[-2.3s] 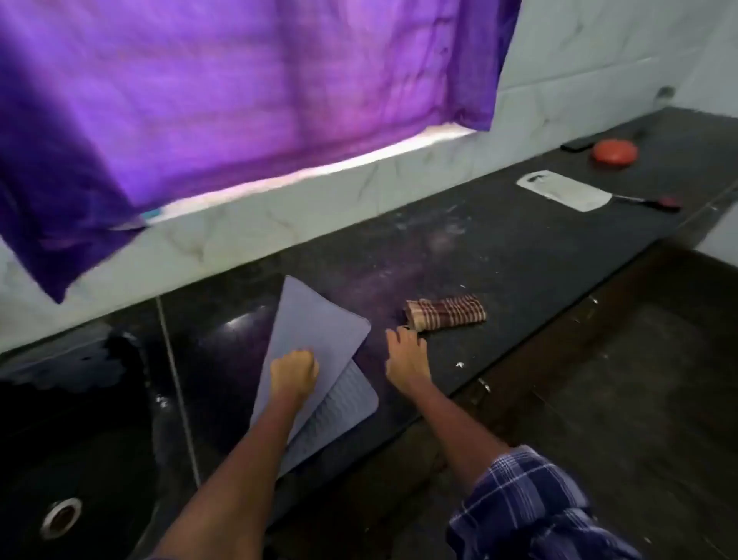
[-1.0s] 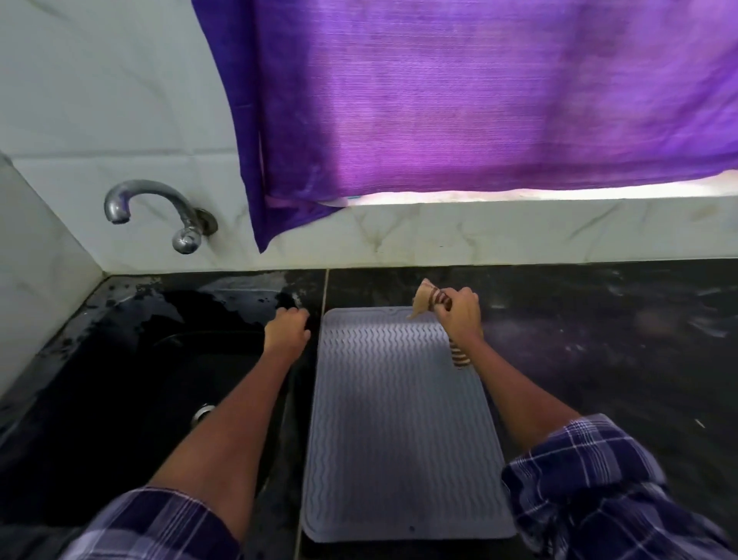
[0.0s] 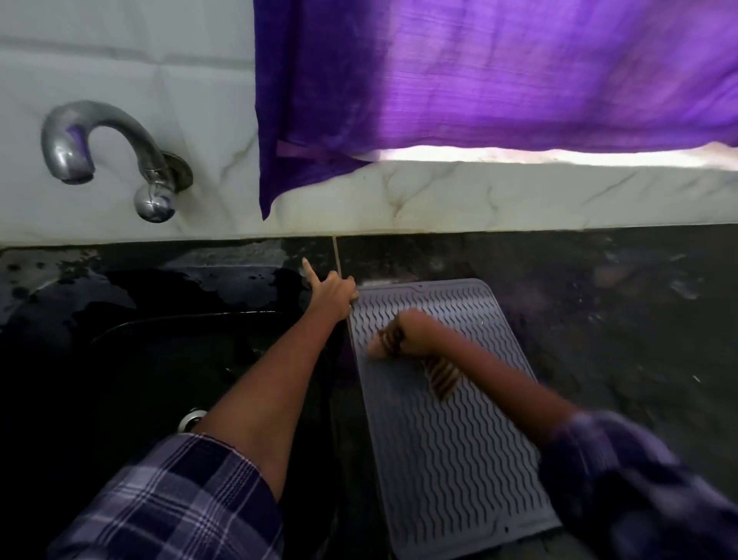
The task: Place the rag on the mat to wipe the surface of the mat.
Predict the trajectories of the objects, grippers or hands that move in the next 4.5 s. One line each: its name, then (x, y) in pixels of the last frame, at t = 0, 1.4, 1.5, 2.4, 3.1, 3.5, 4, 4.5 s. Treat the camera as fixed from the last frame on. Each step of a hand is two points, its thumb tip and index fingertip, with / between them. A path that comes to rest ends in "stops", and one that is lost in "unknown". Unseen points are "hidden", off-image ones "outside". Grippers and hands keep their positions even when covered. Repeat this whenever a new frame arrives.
brown checked rag: (422, 359) (417, 388) (405, 334) (429, 459) (428, 408) outside outside outside
left hand: (348, 297)/(348, 287) (355, 315)/(353, 286) (354, 319)/(352, 289) (349, 331)/(344, 331) (362, 374)/(359, 374) (368, 392)/(364, 386) (382, 432)/(368, 404) (389, 427)/(377, 397)
right hand: (395, 340)/(391, 331) (389, 360)/(384, 347) (391, 312)/(390, 301) (393, 424)/(389, 410) (409, 378)/(406, 360) (414, 519)/(411, 486) (417, 549)/(404, 510) (454, 516)/(443, 513)

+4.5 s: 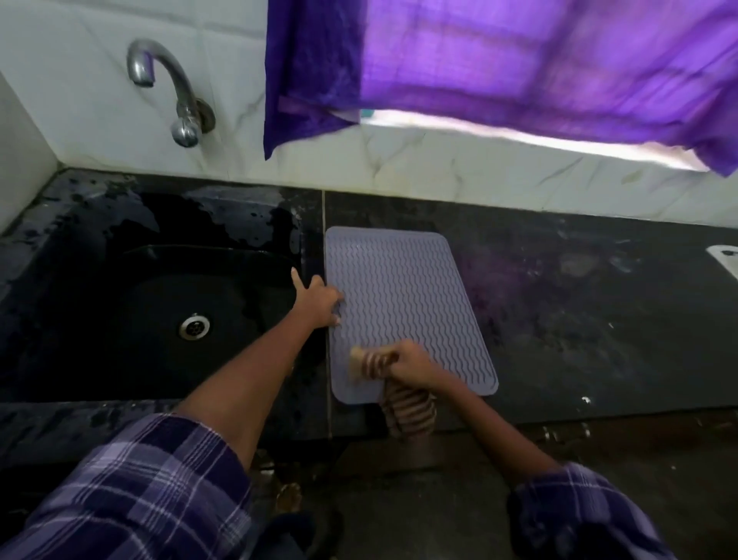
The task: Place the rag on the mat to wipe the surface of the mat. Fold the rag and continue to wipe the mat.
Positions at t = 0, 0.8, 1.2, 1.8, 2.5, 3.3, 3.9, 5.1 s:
brown checked rag: (399, 390) (389, 254) (388, 262) (388, 243) (371, 249) (375, 241) (384, 273) (383, 346)
left hand: (343, 318)/(338, 301) (352, 254)/(355, 256) (387, 248)/(381, 249) (347, 278)/(339, 242) (346, 269)/(329, 214) (347, 274)/(336, 232) (341, 277)/(335, 231) (333, 314)/(330, 288)
right hand: (377, 365)/(370, 366) (412, 259)/(409, 249) (391, 244)/(390, 237) (366, 231)/(364, 227) (350, 251)/(353, 253) (353, 240)/(356, 238) (361, 269)/(357, 265) (363, 347)/(359, 344)

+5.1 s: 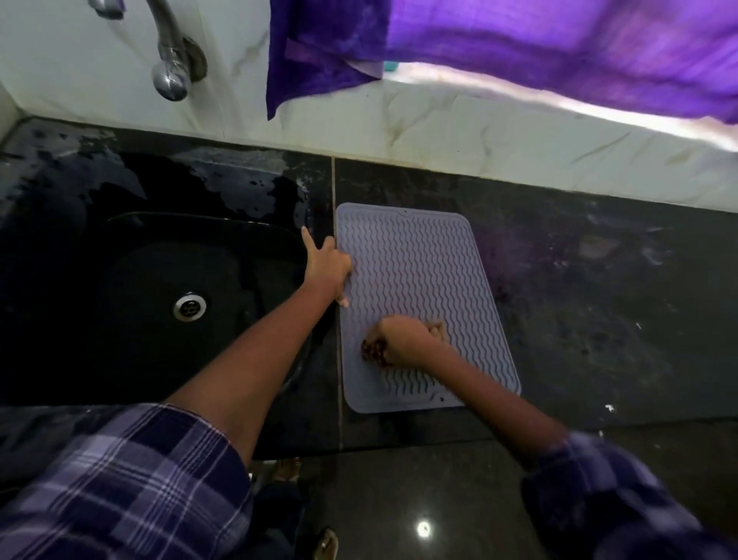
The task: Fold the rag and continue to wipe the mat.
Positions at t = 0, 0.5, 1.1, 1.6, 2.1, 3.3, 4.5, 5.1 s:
brown checked rag: (400, 345) (417, 380) (409, 385) (438, 383) (453, 402) (424, 212) (424, 250) (425, 303)
left hand: (345, 306)/(341, 276) (343, 305)/(342, 276) (350, 337)/(350, 310) (352, 355)/(351, 317) (360, 329)/(347, 298) (365, 254)/(361, 200) (367, 255)/(355, 220) (366, 251)/(365, 198)
right hand: (379, 347)/(373, 342) (390, 386)/(377, 368) (382, 382)/(382, 367) (406, 394)/(403, 380) (422, 391)/(425, 382) (403, 199)/(406, 197) (396, 248)/(391, 243) (404, 300)/(394, 291)

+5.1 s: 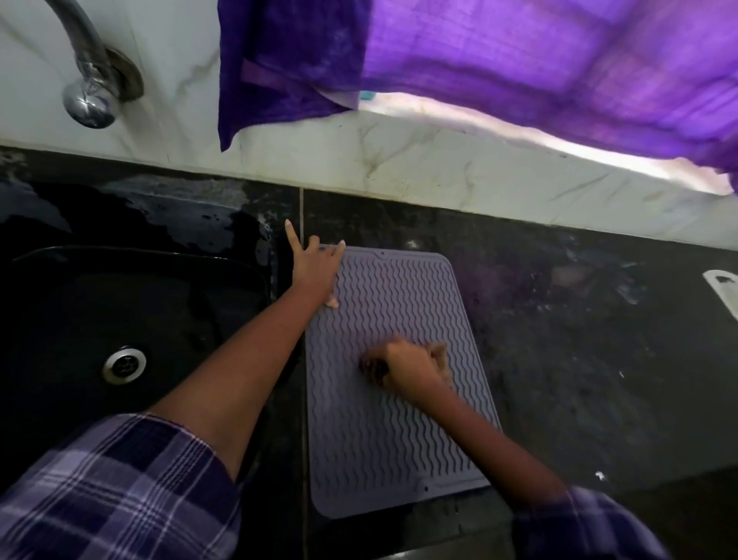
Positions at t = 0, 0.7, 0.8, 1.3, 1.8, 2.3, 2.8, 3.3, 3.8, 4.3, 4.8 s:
brown checked rag: (405, 365) (403, 386) (401, 353) (414, 412) (425, 449) (419, 438) (451, 364) (402, 267) (399, 276) (430, 330) (428, 372)
left hand: (338, 302)/(338, 240) (336, 355)/(329, 310) (336, 384)/(335, 319) (335, 390)/(336, 327) (337, 388)/(331, 338) (336, 388)/(328, 338) (337, 348)/(329, 318) (362, 313)/(345, 272) (362, 310)/(348, 272) (361, 314)/(344, 277) (359, 313)/(341, 289)
right hand: (381, 363)/(370, 349) (387, 370)/(385, 363) (374, 332)/(374, 330) (395, 396)/(391, 385) (397, 433)/(392, 415) (390, 424)/(390, 407) (453, 352)/(430, 340) (379, 256)/(376, 251) (392, 255)/(388, 255) (416, 308)/(403, 307) (408, 369)/(391, 360)

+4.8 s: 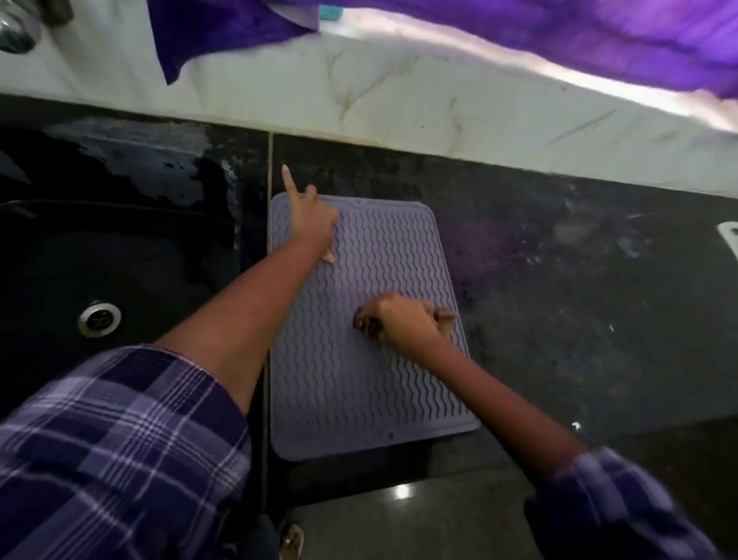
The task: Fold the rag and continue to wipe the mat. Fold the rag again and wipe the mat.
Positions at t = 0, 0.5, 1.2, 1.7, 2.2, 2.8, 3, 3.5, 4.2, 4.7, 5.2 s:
brown checked rag: (399, 322) (403, 335) (408, 416) (418, 431) (445, 423) (443, 308) (448, 304) (437, 240) (408, 244) (405, 257) (420, 292)
left hand: (329, 264)/(310, 239) (329, 315)/(321, 270) (329, 359)/(324, 301) (331, 354)/(323, 304) (352, 360)/(346, 317) (437, 316)/(425, 284) (448, 338)/(419, 310) (381, 256)/(364, 240) (342, 258)/(335, 202) stops
right hand: (377, 319)/(362, 311) (372, 336)/(358, 326) (387, 412)/(387, 399) (395, 424)/(401, 410) (448, 393)/(431, 392) (453, 291)/(419, 292) (440, 301)/(430, 291) (438, 212)/(449, 199) (390, 221)/(380, 215) (384, 237)/(374, 232) (410, 268)/(394, 268)

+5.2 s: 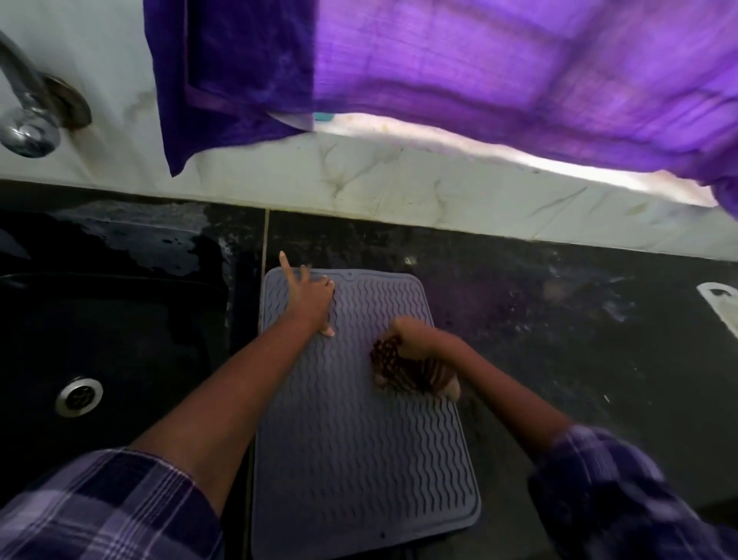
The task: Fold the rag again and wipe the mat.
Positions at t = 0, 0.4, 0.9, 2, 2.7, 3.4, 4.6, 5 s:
brown checked rag: (412, 369) (399, 349) (425, 304) (407, 337) (392, 339) (427, 316) (415, 350) (404, 358)
left hand: (335, 335)/(328, 276) (335, 332)/(330, 275) (404, 311)/(406, 314) (427, 316)/(404, 307) (375, 271)/(392, 308) (397, 267)/(405, 292) (349, 338)/(347, 276) (350, 340)/(348, 279)
right hand: (401, 345)/(385, 343) (392, 334)/(386, 325) (443, 282)/(426, 266) (418, 312)/(425, 299) (409, 327)/(396, 319) (459, 298)/(464, 303) (409, 338)/(392, 334) (398, 355)/(382, 350)

